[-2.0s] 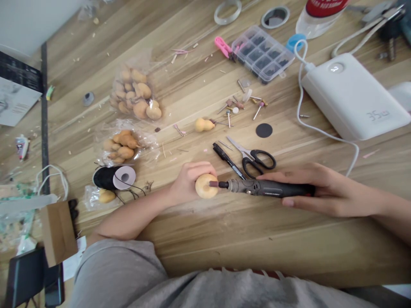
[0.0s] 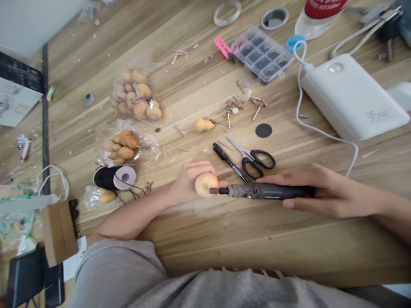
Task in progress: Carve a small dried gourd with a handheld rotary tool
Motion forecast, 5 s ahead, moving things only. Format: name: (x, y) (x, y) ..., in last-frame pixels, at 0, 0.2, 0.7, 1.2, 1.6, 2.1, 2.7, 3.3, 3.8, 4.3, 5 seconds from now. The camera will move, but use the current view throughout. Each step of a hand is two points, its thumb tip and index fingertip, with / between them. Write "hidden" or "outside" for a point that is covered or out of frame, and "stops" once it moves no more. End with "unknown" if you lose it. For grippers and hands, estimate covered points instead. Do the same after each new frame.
small tan dried gourd: (206, 185) (205, 185) (206, 183) (208, 175) (208, 174) (209, 176) stops
black and grey rotary tool: (266, 192) (266, 187) (266, 188) (267, 176) (265, 178) (264, 182) (264, 184) (263, 184) (262, 192) (264, 183) (263, 183)
left hand: (226, 187)/(214, 185) (226, 187)/(215, 185) (224, 187)/(216, 182) (224, 189)/(218, 168) (226, 184)/(219, 168) (223, 183)/(218, 171) (224, 190)/(218, 178) stops
right hand: (281, 202)/(252, 183) (280, 201)/(252, 181) (280, 202)/(251, 180) (279, 193)/(256, 167) (278, 195)/(256, 171) (275, 198)/(251, 175) (276, 199)/(251, 177) (277, 200)/(251, 177) (278, 203)/(250, 182) (277, 200)/(251, 176) (276, 200)/(250, 175)

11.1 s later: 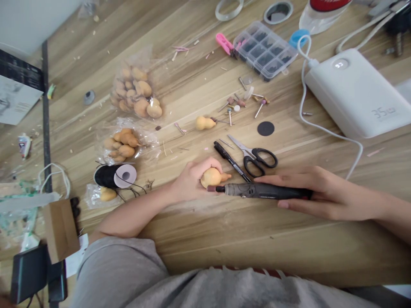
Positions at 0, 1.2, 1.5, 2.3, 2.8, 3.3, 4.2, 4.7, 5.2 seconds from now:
small tan dried gourd: (213, 178) (212, 174) (212, 172) (212, 176) (210, 177) (209, 170) (188, 144) (191, 147) (194, 149)
black and grey rotary tool: (263, 191) (268, 163) (269, 163) (265, 179) (263, 182) (268, 162) (279, 169) (271, 158) (270, 160)
left hand: (228, 191)/(220, 176) (229, 188)/(220, 170) (229, 189)/(220, 167) (229, 191)/(221, 170) (230, 189)/(221, 174) (223, 179)/(213, 161) (212, 147)/(188, 137) (213, 153)/(195, 142) (216, 155)/(199, 142)
right hand: (278, 203)/(250, 181) (281, 183)/(261, 160) (281, 182)/(261, 160) (277, 195)/(254, 170) (277, 196)/(253, 171) (281, 182)/(262, 160) (297, 183)/(273, 172) (294, 171)/(269, 162) (291, 172)/(272, 165)

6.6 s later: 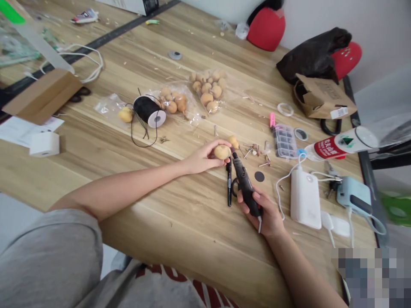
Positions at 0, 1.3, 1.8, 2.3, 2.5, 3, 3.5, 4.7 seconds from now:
black and grey rotary tool: (245, 183) (238, 188) stops
left hand: (226, 165)/(230, 148) (224, 170)/(226, 158) stops
right hand: (252, 192)/(241, 187) (246, 196)/(235, 187) stops

